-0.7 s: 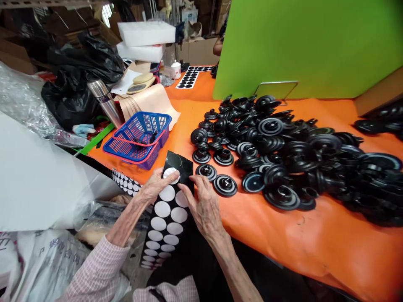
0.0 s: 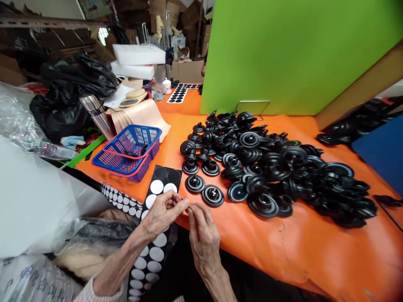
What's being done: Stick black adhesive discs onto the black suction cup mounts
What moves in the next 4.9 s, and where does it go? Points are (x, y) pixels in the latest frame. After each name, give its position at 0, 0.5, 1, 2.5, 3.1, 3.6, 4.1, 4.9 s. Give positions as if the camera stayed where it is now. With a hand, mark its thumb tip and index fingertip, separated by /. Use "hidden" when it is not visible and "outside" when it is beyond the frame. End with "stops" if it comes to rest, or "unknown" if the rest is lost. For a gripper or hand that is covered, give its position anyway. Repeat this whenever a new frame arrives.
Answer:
black sheet with white circles: (156, 214) (157, 226) (157, 226) (157, 226) (157, 226) (157, 226) (153, 225) (157, 224)
black adhesive disc: (187, 206) (214, 199) (217, 210) (201, 216) (196, 215) (160, 178) (119, 167) (119, 167)
black suction cup mount: hidden hidden (205, 157) (200, 215) (196, 214) (159, 178) (120, 166) (120, 166)
left hand: (186, 199)/(178, 202) (188, 177)/(187, 174) (203, 154)/(202, 155) (199, 222)/(204, 203) (196, 215)/(196, 202) (156, 170)/(156, 162) (156, 189)/(151, 184) (164, 181)/(165, 181)
right hand: (192, 214)/(186, 208) (217, 204)/(217, 209) (229, 215)/(225, 214) (213, 217)/(210, 223) (205, 216)/(206, 220) (164, 173)/(166, 177) (172, 205)/(168, 196) (168, 186)/(170, 174)

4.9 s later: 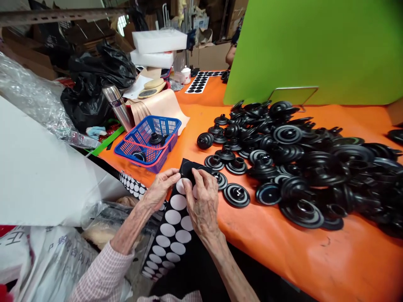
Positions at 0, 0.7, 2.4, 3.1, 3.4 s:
black sheet with white circles: (176, 218) (180, 221) (167, 234) (161, 244) (159, 260)
black adhesive disc: hidden hidden (167, 203) (147, 220) (133, 233)
left hand: (185, 175)/(184, 175) (192, 178)/(186, 183) (184, 173)/(185, 175) unknown
right hand: (188, 180)/(190, 168) (218, 193)/(211, 189) (185, 198)/(193, 184) (195, 194)/(196, 196) (188, 224)/(188, 207)

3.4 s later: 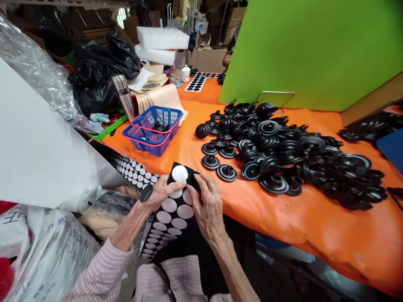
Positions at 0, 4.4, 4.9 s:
black adhesive disc: (146, 194) (132, 206) (184, 158)
black adhesive disc: hidden (139, 191) (191, 145)
left hand: (188, 182)/(187, 183) (176, 175)/(175, 178) (207, 136)/(203, 131)
right hand: (192, 185)/(192, 175) (176, 219)/(173, 216) unknown

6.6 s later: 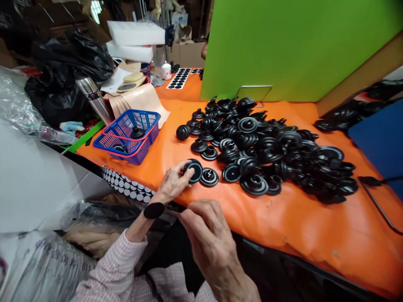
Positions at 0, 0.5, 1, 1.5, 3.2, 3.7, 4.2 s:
black suction cup mount: (193, 171) (198, 185) (172, 187) (188, 149) (173, 187) hidden hidden
black adhesive disc: (154, 211) (144, 220) (128, 243) (170, 181) (135, 243) hidden hidden
black adhesive disc: (174, 213) (213, 197) (199, 188) (201, 142) (235, 180) (241, 182) (234, 173)
left hand: (196, 171)/(197, 166) (201, 184)/(199, 175) (178, 186)/(178, 181) (191, 146)/(192, 142) (182, 179)/(170, 169) unknown
right hand: (196, 212)/(184, 210) (223, 202)/(219, 192) (208, 188)/(207, 193) (207, 139)/(206, 145) (245, 177)/(242, 179) (250, 182)/(248, 182) (240, 176)/(241, 176)

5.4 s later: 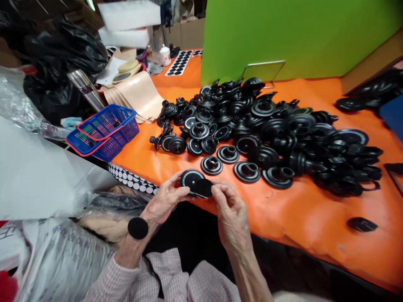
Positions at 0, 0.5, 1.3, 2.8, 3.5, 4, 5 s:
black adhesive disc: (138, 228) (137, 230) (138, 231) (103, 172) (153, 188) (218, 209) (204, 186)
black adhesive disc: (203, 188) (195, 187) (192, 188) hidden hidden hidden hidden
black suction cup mount: (212, 165) (212, 165) (212, 165) (212, 165) (212, 165) (210, 170) (204, 186)
left hand: (193, 187)/(192, 172) (195, 195)/(195, 174) (190, 188)/(191, 178) (121, 137)/(123, 132) (198, 163)/(200, 164) (211, 165)/(210, 161) (197, 181)/(207, 175)
right hand: (214, 186)/(211, 191) (206, 187)/(203, 192) (201, 187)/(201, 193) (161, 181)/(163, 185) (158, 207)/(145, 200) (228, 216)/(223, 201) (215, 184)/(212, 190)

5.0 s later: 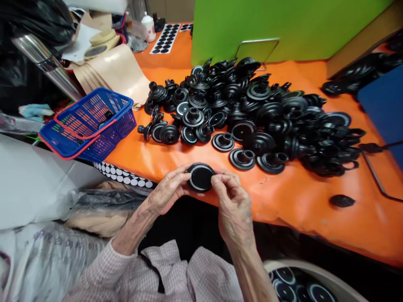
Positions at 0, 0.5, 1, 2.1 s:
black adhesive disc: (201, 178) (199, 178) (192, 175) hidden
black suction cup mount: (200, 177) (198, 177) (192, 175) hidden
left hand: (194, 174)/(204, 166) (194, 174)/(202, 166) (191, 175)/(193, 164) (157, 138)/(152, 125)
right hand: (214, 175)/(210, 182) (211, 177)/(208, 183) (203, 178)/(199, 180) (178, 145)/(169, 131)

